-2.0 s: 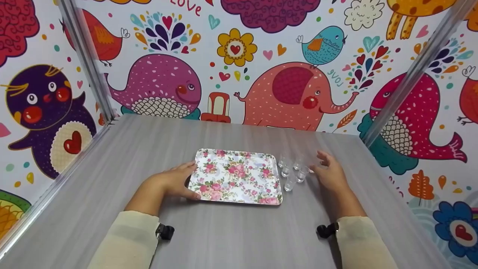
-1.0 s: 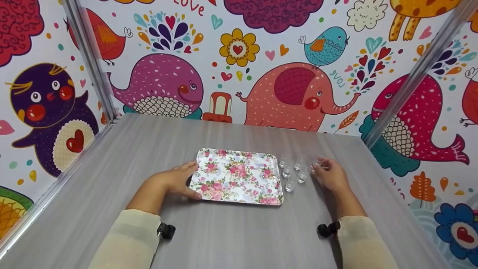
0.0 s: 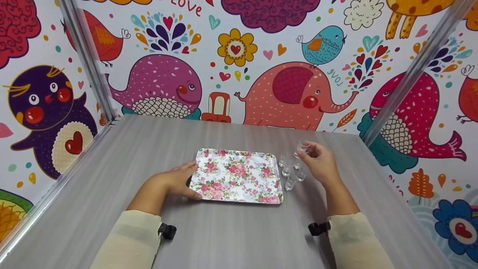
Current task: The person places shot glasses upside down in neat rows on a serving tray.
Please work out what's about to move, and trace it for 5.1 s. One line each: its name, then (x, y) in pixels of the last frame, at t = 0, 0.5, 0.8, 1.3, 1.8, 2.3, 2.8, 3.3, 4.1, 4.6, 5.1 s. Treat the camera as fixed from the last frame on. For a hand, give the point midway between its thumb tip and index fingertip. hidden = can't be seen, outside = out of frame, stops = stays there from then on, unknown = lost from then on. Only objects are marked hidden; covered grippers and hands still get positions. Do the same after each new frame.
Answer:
clear shot glass: (301, 150) (262, 148) (238, 151) (218, 156) (211, 158) (211, 164) (212, 174) (209, 179) stops
right hand: (298, 152) (259, 153) (234, 156) (214, 163) (211, 165) (210, 169) (208, 176) (206, 182) (265, 157) (305, 158) (301, 172)

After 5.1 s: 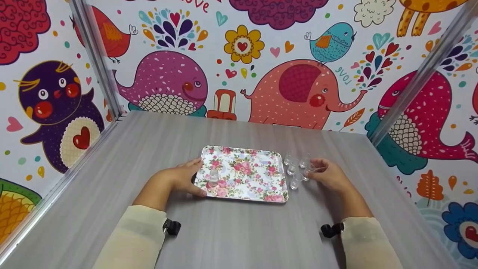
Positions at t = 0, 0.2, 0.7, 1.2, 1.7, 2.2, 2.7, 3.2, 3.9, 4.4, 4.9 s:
clear shot glass: (307, 174) (308, 173) (310, 171) (315, 159) (305, 154) (272, 149) (249, 152) (236, 157) (236, 161) (229, 173) (228, 176)
right hand: (307, 171) (305, 178) (306, 179) (308, 167) (300, 160) (268, 158) (244, 162) (231, 167) (230, 166) (226, 177) (227, 176)

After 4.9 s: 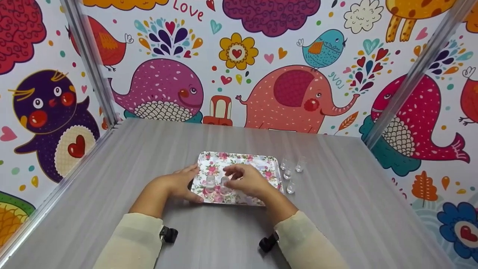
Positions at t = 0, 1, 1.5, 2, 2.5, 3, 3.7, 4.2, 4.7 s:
clear shot glass: (300, 166) (300, 166) (300, 166) (300, 166) (301, 166) (304, 157) (292, 153) (267, 156) (248, 165)
right hand: (224, 181) (291, 155) (302, 160) (298, 170) (300, 169) (301, 160) (289, 158) (263, 165) (243, 173)

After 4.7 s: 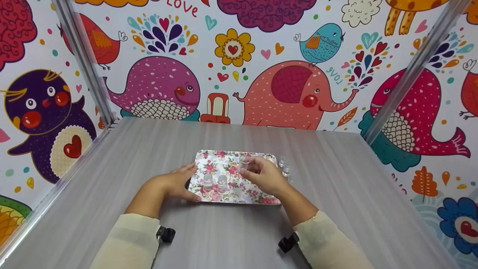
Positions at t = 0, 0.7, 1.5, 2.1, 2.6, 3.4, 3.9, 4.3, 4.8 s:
clear shot glass: (245, 163) (238, 166) (239, 181) stops
clear shot glass: (291, 183) (291, 183) (291, 183) (291, 183) (291, 183) (291, 183) (292, 183) (293, 177) (283, 165)
right hand: (240, 171) (239, 171) (236, 184) (246, 176) (278, 169) (288, 185) (289, 192) (289, 186) (278, 175)

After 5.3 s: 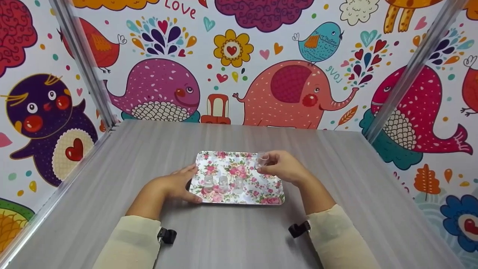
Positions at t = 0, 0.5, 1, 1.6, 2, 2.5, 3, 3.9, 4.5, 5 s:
clear shot glass: (263, 160) (254, 159) (254, 159) (253, 164) (254, 172) (251, 183) stops
right hand: (257, 171) (253, 172) (254, 170) (253, 169) (252, 176) (249, 187) (260, 170) (288, 159) (286, 172) (286, 175)

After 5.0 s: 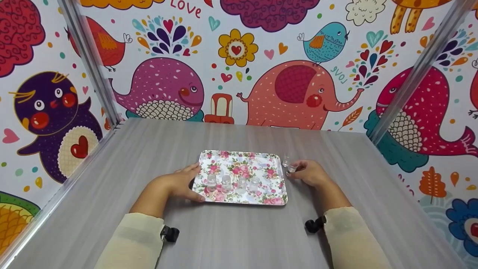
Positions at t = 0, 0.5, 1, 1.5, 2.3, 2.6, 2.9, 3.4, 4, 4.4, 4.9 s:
clear shot glass: (292, 167) (290, 164) (282, 161) (274, 163) (272, 159) (270, 162) (269, 164) (271, 170) (267, 183) stops
right hand: (289, 176) (287, 174) (278, 173) (270, 176) (269, 170) (269, 167) (268, 168) (267, 174) (264, 187) (269, 171) (288, 154)

